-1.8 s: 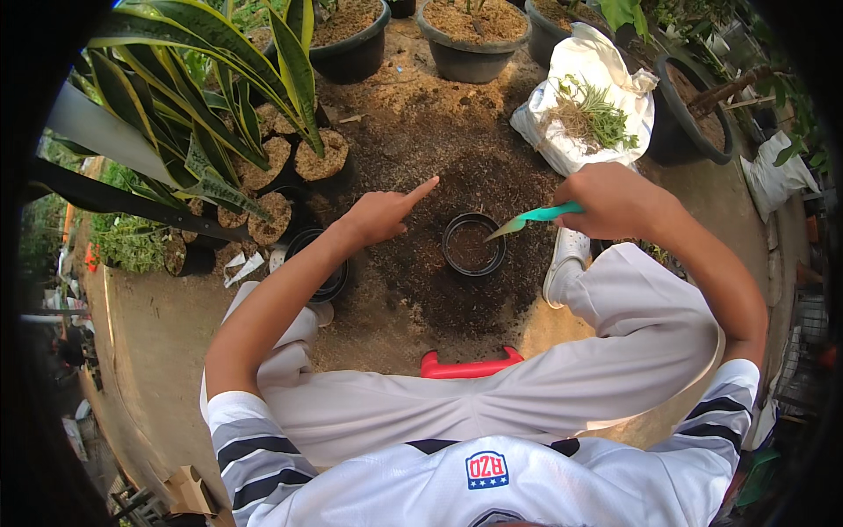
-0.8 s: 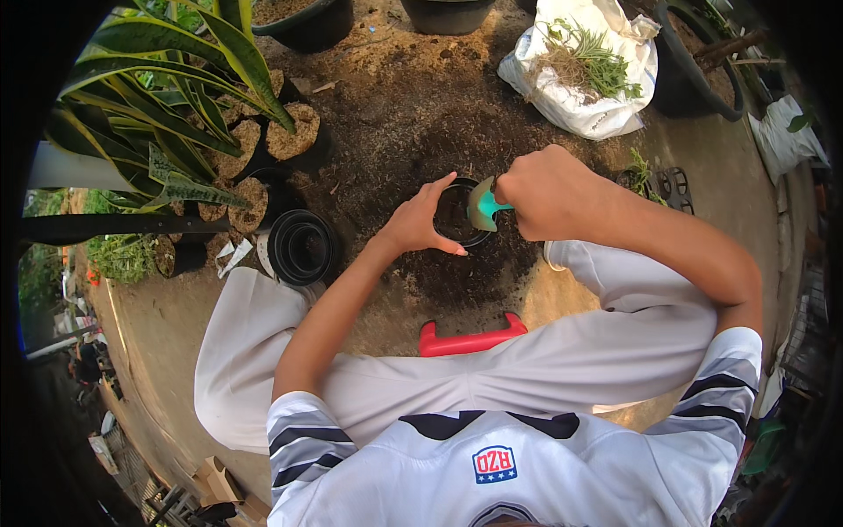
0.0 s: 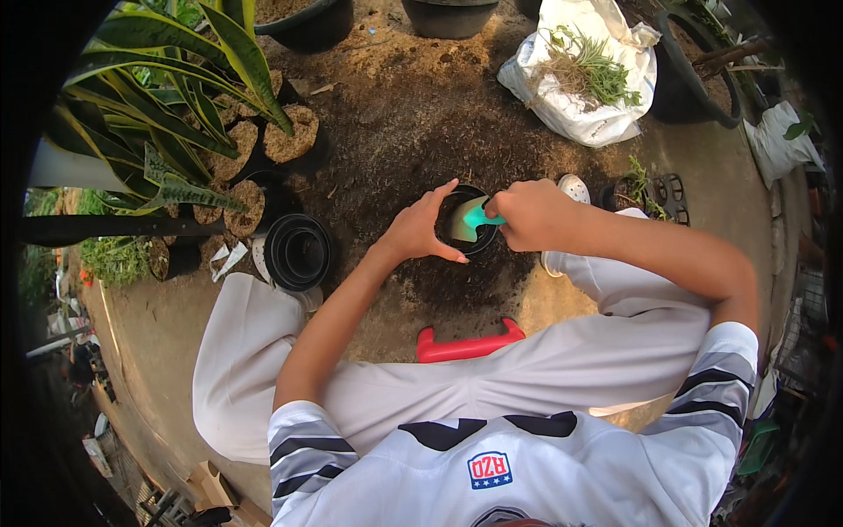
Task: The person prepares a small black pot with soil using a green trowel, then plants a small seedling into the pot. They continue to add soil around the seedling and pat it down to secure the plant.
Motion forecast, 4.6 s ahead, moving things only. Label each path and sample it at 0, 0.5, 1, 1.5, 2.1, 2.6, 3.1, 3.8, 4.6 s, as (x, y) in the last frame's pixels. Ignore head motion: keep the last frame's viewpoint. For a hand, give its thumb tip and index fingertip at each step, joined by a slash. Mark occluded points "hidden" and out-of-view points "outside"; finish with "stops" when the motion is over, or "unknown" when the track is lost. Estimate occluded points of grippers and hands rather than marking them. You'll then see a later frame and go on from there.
green hand trowel: (476, 217) (488, 214) (487, 213) (488, 220) (465, 220) (477, 231) (476, 227) (475, 223) (488, 161)
right hand: (518, 226)/(508, 219) (524, 225)/(514, 218) (520, 218)/(506, 216) (514, 221)/(510, 217) (500, 228)/(493, 219) (497, 221)/(497, 212) (493, 227)/(495, 223) (498, 217)/(498, 214) (527, 148)/(515, 141)

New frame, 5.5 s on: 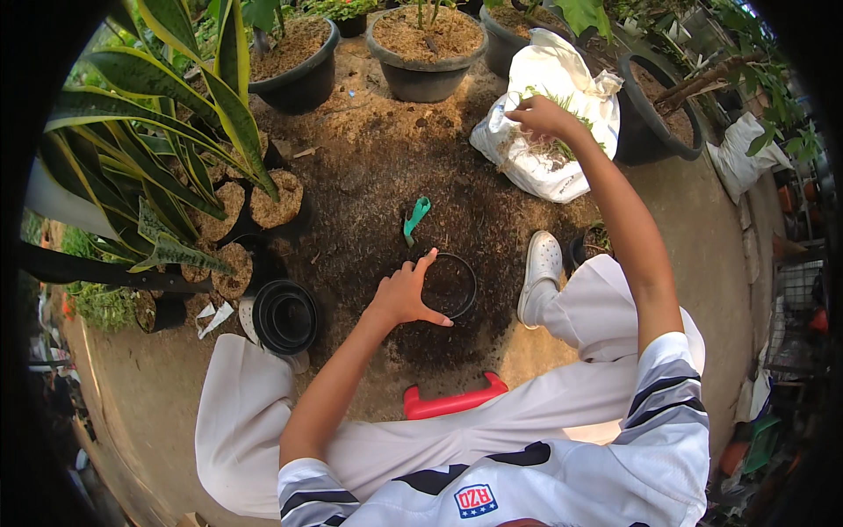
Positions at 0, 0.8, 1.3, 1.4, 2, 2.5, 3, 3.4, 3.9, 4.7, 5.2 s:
small leafy green seedling: hidden hidden (571, 141) (565, 140) (582, 138) (511, 237) (502, 287) (493, 231) (467, 204) (465, 248) (495, 252)
left hand: (445, 328)/(426, 253) (445, 329)/(428, 251) (445, 330)/(428, 251) (442, 331)/(424, 252) (445, 329)/(427, 252) (460, 255)/(465, 210) (465, 268)/(472, 250) (470, 257)/(463, 242) (475, 250)/(472, 241) (501, 280)/(501, 289) (523, 314)/(515, 318)
right hand: (501, 118)/(511, 119) (553, 96)/(539, 110) (578, 142)/(579, 139) (565, 154)/(568, 146) (583, 123)/(584, 124) (521, 210)/(520, 215) (500, 263)/(502, 271) (522, 240)/(515, 232) (498, 275)/(496, 273) (494, 255)/(499, 278) (496, 264)/(511, 271)

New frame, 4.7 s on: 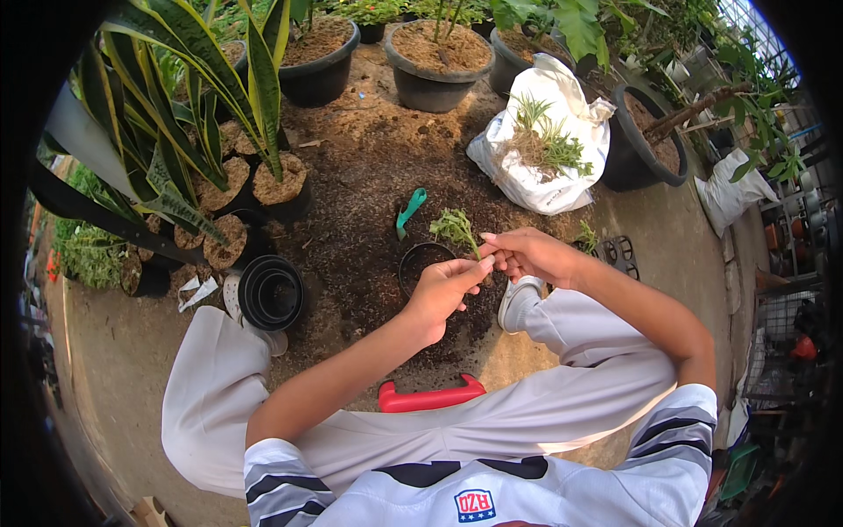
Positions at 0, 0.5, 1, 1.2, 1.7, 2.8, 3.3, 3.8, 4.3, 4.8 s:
green hand trowel: (407, 215) (407, 215) (407, 215) (407, 215) (407, 215) (411, 219) (422, 220) (471, 202) (458, 217) (456, 239)
small leafy green seedling: (458, 233) (486, 241) (482, 247) (477, 247) (463, 256) (426, 256) (429, 258) (432, 260) (435, 251) (433, 251)
left hand: (490, 264)/(489, 275) (508, 301)/(499, 307) (490, 283)/(480, 262) (484, 277)/(476, 259) (465, 274)/(457, 265) (421, 265)/(414, 254) (429, 271)/(422, 245) (429, 268)/(426, 254) (437, 259)/(435, 240) (433, 257)/(428, 244)
right hand: (485, 239)/(488, 264) (487, 249)/(500, 258) (486, 263)/(493, 268) (486, 265)/(484, 267) (479, 261)/(474, 254) (424, 211)/(427, 208) (447, 223)/(450, 219) (484, 216)/(476, 225) (467, 226)/(470, 232) (461, 244)/(472, 259)

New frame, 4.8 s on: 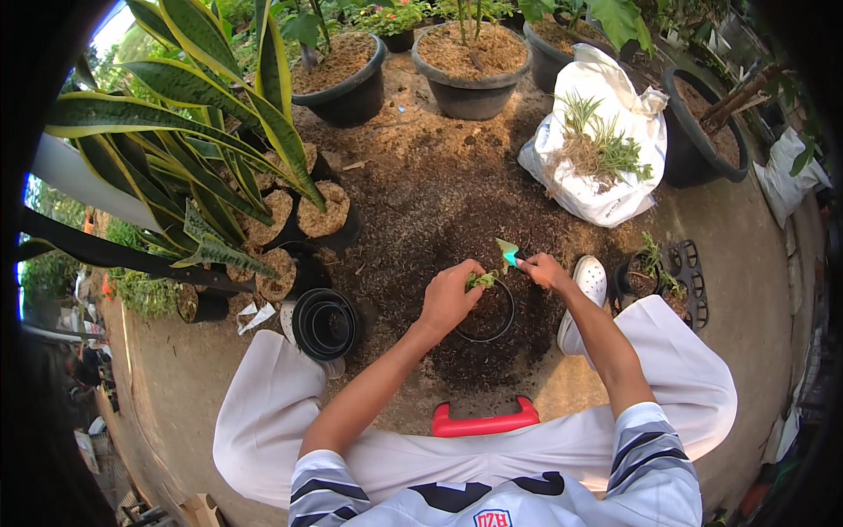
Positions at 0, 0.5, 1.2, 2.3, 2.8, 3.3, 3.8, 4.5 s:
green hand trowel: (511, 257) (491, 259) (569, 263) (531, 311) (519, 303) (527, 305) (520, 314) (522, 308)
right hand: (516, 262)/(529, 276) (494, 259)/(507, 278) (572, 256)/(592, 277) (566, 305)/(578, 304) (551, 296)/(555, 292) (552, 298)/(567, 293) (541, 312)/(548, 301) (545, 306)/(556, 301)

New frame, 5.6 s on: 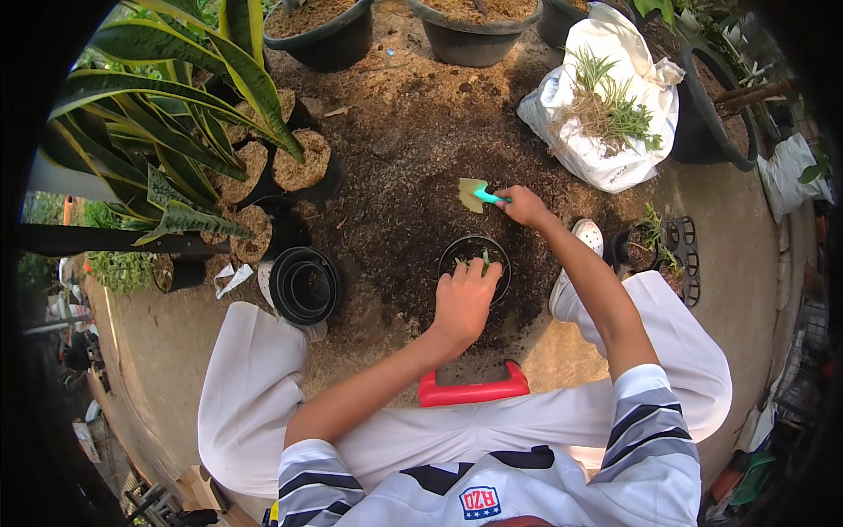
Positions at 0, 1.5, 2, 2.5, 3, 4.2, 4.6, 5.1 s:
green hand trowel: (482, 195) (532, 242) (515, 251) (510, 255) (509, 249) (498, 257) (510, 249) (516, 254)
small leafy green seedling: (479, 262) (483, 263) (487, 267) (495, 268) (491, 267) (503, 273) (490, 264) (487, 266)
left hand: (477, 293)/(493, 272) (509, 297)/(511, 273) (519, 306)/(515, 277) (523, 309)/(515, 277) (527, 310)/(516, 279) stops
right hand: (499, 205)/(494, 197) (576, 238)/(565, 230) (551, 246)/(545, 239) (546, 251)/(541, 241) (540, 246)/(542, 235) (528, 247)/(525, 242) (538, 245)/(541, 238) (544, 248)/(547, 240)

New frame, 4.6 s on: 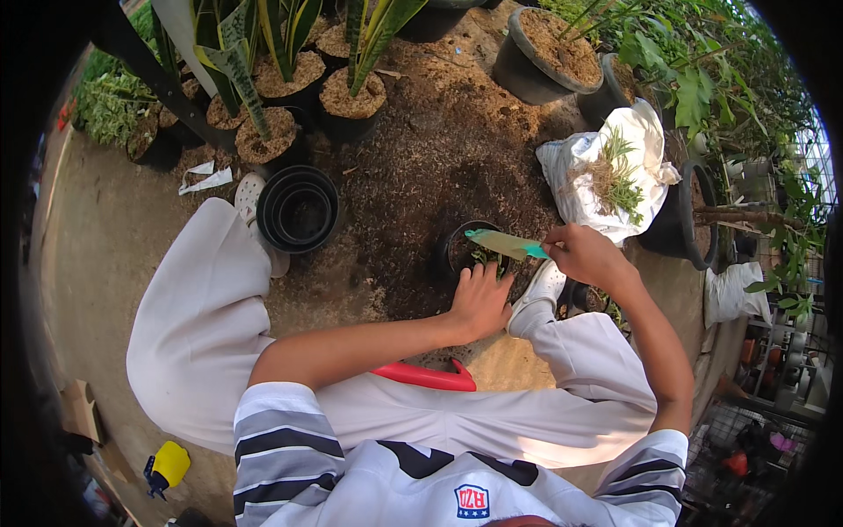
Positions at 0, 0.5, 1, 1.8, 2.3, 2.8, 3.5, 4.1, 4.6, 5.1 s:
green hand trowel: (522, 246) (524, 253) (525, 249) (592, 259) (563, 278) (537, 280) (524, 275) (519, 291) (512, 290) (514, 285)
small leafy green seedling: (486, 258) (483, 259) (483, 261) (492, 272) (486, 239) (476, 228) (473, 231) (478, 229) (480, 229) (472, 226)
left hand: (505, 307)/(503, 282) (504, 308)/(503, 284) (504, 308)/(502, 284) (475, 277)/(494, 255) (480, 249)/(475, 237) (476, 237)/(463, 228) stops
right hand: (549, 250)/(549, 247) (552, 255)/(551, 251) (550, 251)/(550, 248) (618, 268)/(615, 267) (589, 296)/(585, 285) (558, 309)/(555, 290) (542, 302)/(539, 291) (532, 318)/(530, 307) (516, 310)/(515, 299) (521, 304)/(517, 291)

